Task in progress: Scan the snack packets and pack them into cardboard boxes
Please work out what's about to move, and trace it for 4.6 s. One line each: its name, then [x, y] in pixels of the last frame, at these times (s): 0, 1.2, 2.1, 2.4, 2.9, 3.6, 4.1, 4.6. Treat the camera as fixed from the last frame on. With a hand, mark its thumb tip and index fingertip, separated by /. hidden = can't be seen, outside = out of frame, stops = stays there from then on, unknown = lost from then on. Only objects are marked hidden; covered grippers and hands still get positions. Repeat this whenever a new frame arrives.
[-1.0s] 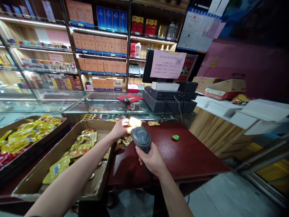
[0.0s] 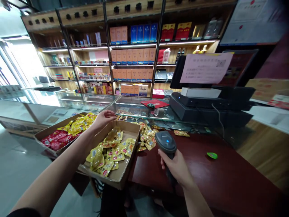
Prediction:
gray handheld barcode scanner: [166, 145] [178, 150] [171, 151] [171, 151] [173, 151] [168, 149] [169, 149] [184, 153]
gold foil snack packet: [150, 143] [151, 145] [163, 132] [164, 133] [163, 132] [129, 117] hidden hidden
left hand: [120, 118]/[115, 115] [148, 143]/[151, 143] [166, 140]/[159, 134] [165, 142]/[161, 135] [167, 140]/[159, 133] [133, 124]/[128, 120] [138, 126]/[134, 123] [148, 141]/[153, 137]
right hand: [157, 149]/[161, 152] [170, 153]/[173, 156] [164, 155]/[167, 157] [164, 156]/[167, 157] [165, 156]/[169, 157] [160, 152]/[164, 155] [160, 152]/[164, 154] [176, 155]/[178, 159]

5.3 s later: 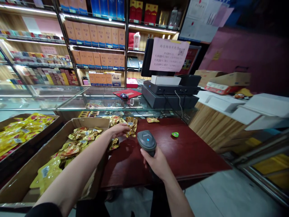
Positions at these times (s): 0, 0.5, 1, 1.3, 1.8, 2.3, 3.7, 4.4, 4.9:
gray handheld barcode scanner: [147, 143] [143, 144] [144, 144] [148, 144] [137, 144] [141, 143] [149, 145] [137, 145] [139, 145]
gold foil snack packet: [131, 127] [132, 125] [133, 125] [131, 123] [82, 119] hidden hidden hidden hidden
gold foil snack packet: hidden hidden hidden hidden hidden hidden [128, 139] [127, 128] [126, 126]
left hand: [133, 131]/[130, 130] [134, 132]/[134, 127] [134, 133]/[133, 129] [133, 129]/[131, 124] [88, 126]/[89, 120] [108, 122]/[108, 119] [124, 140]/[127, 137] [128, 136]/[124, 132] [128, 134]/[123, 129]
right hand: [141, 150]/[145, 149] [137, 151]/[141, 152] [137, 150]/[141, 150] [140, 151]/[145, 151] [128, 152]/[134, 151] [134, 150]/[138, 149] [143, 151]/[146, 151] [131, 153]/[135, 153] [132, 153]/[136, 151]

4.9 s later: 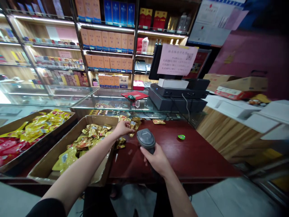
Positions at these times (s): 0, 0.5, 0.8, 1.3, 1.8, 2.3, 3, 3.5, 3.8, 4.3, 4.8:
gray handheld barcode scanner: [147, 142] [138, 141] [146, 140] [156, 142] [151, 147] [148, 149] [149, 146] [140, 136] [144, 136] [162, 136] [153, 138]
gold foil snack packet: [134, 125] [96, 114] hidden hidden hidden hidden hidden hidden hidden hidden hidden
gold foil snack packet: [121, 143] [121, 143] [121, 143] [131, 140] [134, 142] [137, 134] [136, 129] [94, 118] hidden hidden hidden
left hand: [136, 132]/[131, 127] [103, 120]/[98, 117] [120, 124]/[120, 122] [128, 141]/[128, 140] [136, 145]/[130, 141] [140, 138]/[134, 135] [140, 133]/[135, 130] [100, 114]/[97, 111] [114, 118]/[111, 115] [131, 121]/[134, 121] [133, 125]/[132, 122]
right hand: [140, 148]/[143, 147] [132, 146]/[136, 145] [138, 146]/[142, 146] [150, 147]/[153, 149] [146, 153]/[149, 153] [143, 155]/[145, 154] [144, 152]/[147, 152] [135, 142]/[138, 142] [139, 142]/[142, 142] [157, 139]/[160, 141] [148, 142]/[150, 142]

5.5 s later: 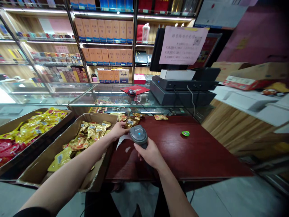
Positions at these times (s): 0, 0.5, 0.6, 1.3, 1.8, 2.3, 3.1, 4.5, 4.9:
gray handheld barcode scanner: [139, 137] [140, 137] [140, 137] [137, 136] [131, 138] [149, 134] [153, 134] [133, 141] [129, 141]
gold foil snack packet: [131, 123] [132, 123] [132, 123] [102, 105] hidden hidden hidden hidden hidden
gold foil snack packet: hidden hidden hidden [134, 120] [134, 120] [134, 120] [132, 123] [120, 120] [91, 114]
left hand: [135, 131]/[133, 129] [134, 132]/[132, 131] [134, 132]/[132, 130] [108, 114]/[105, 111] [104, 120]/[103, 115] [117, 115]/[117, 113] [135, 122]/[133, 121] [122, 119]/[121, 116] [94, 114]/[91, 111]
right hand: [134, 144]/[137, 143] [135, 144]/[137, 143] [135, 144]/[137, 143] [130, 143]/[134, 142] [124, 146]/[129, 145] [143, 139]/[146, 139] [147, 139]/[150, 140] [126, 150]/[130, 147] [121, 150]/[126, 148]

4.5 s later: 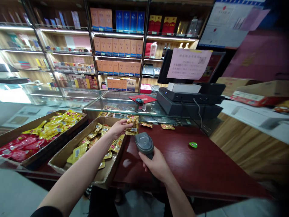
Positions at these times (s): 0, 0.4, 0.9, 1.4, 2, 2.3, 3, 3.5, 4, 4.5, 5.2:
gray handheld barcode scanner: [144, 145] [140, 146] [161, 143] [180, 147] [150, 146] [144, 144] [145, 143] [146, 144] [142, 147] [175, 146] [201, 153]
gold foil snack packet: [132, 125] [107, 118] hidden hidden hidden hidden hidden hidden hidden hidden hidden
gold foil snack packet: [146, 125] [146, 125] [146, 125] [149, 126] [135, 129] [133, 124] [134, 127] [134, 127] hidden hidden hidden
left hand: [135, 125]/[133, 122] [111, 118]/[107, 115] [146, 119]/[142, 116] [148, 130]/[149, 128] [138, 130]/[137, 128] [135, 128]/[134, 126] [135, 131]/[135, 129] [135, 132]/[135, 129] [104, 118]/[102, 114] [154, 123]/[150, 120] [165, 133]/[167, 131]
right hand: [138, 153]/[141, 152] [134, 153]/[137, 152] [156, 148]/[158, 149] [174, 151]/[175, 152] [146, 153]/[147, 152] [139, 151]/[140, 149] [140, 151]/[140, 148] [140, 152]/[141, 150] [136, 155]/[139, 153] [169, 151]/[170, 152] [195, 154]/[196, 159]

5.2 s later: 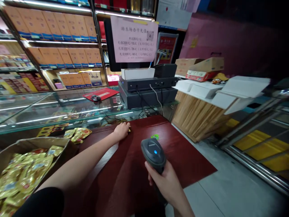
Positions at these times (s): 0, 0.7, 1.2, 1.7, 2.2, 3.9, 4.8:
gray handheld barcode scanner: [154, 156] [74, 186] [78, 185] [77, 189] [63, 197] [115, 175] hidden
gold and orange snack packet: [127, 128] [62, 144] [69, 151] [67, 152] [25, 146] hidden hidden
gold foil snack packet: hidden hidden hidden hidden hidden [90, 157] [58, 166]
left hand: [126, 132]/[129, 128] [60, 154]/[51, 147] [59, 164]/[63, 148] [54, 166]/[58, 147] [27, 159]/[27, 143] [97, 154]/[95, 151] [49, 184]/[60, 166]
right hand: [145, 162]/[149, 165] [58, 208]/[72, 199] [61, 205]/[73, 196] [60, 212]/[72, 201] outside/[59, 209] [102, 191]/[111, 183] unknown

